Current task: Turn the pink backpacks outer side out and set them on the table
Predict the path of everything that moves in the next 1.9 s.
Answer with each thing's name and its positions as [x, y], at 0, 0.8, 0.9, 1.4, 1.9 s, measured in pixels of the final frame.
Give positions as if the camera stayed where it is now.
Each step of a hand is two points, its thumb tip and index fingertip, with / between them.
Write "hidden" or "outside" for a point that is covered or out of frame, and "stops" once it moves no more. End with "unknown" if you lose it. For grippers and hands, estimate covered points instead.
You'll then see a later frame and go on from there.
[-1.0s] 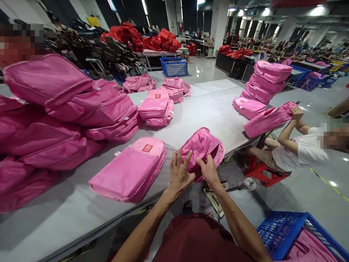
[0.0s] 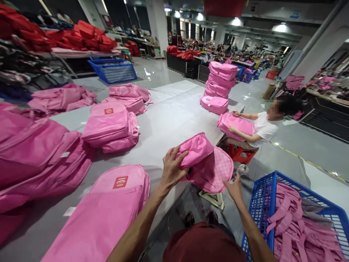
pink backpack: [204, 162] [235, 198] [239, 192] [246, 163] [243, 166]
left hand: [185, 165]/[187, 152] [234, 185]/[240, 169] [236, 177]/[242, 166] [243, 150]/[235, 154] [243, 152]/[233, 159]

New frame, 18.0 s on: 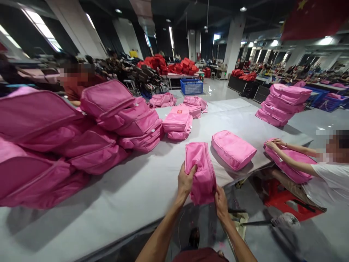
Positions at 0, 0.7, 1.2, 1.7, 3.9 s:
pink backpack: [200, 172] [208, 182] [217, 199] [249, 221] [306, 213]
left hand: [196, 164]/[193, 162] [196, 180]/[197, 170] [214, 180]/[218, 169] [246, 245]/[252, 202] [288, 194]/[272, 195]
right hand: [214, 191]/[211, 185] [225, 195]/[225, 201] [240, 189]/[236, 175] [275, 245]/[274, 229] [333, 244]/[310, 248]

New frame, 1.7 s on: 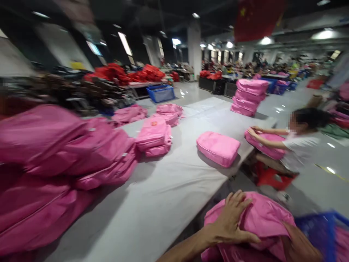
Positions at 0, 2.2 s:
pink backpack: [256, 227] [295, 190]
left hand: [259, 247]/[251, 198] [275, 175]/[264, 180]
right hand: [281, 231]/[276, 216] [317, 204]/[303, 214]

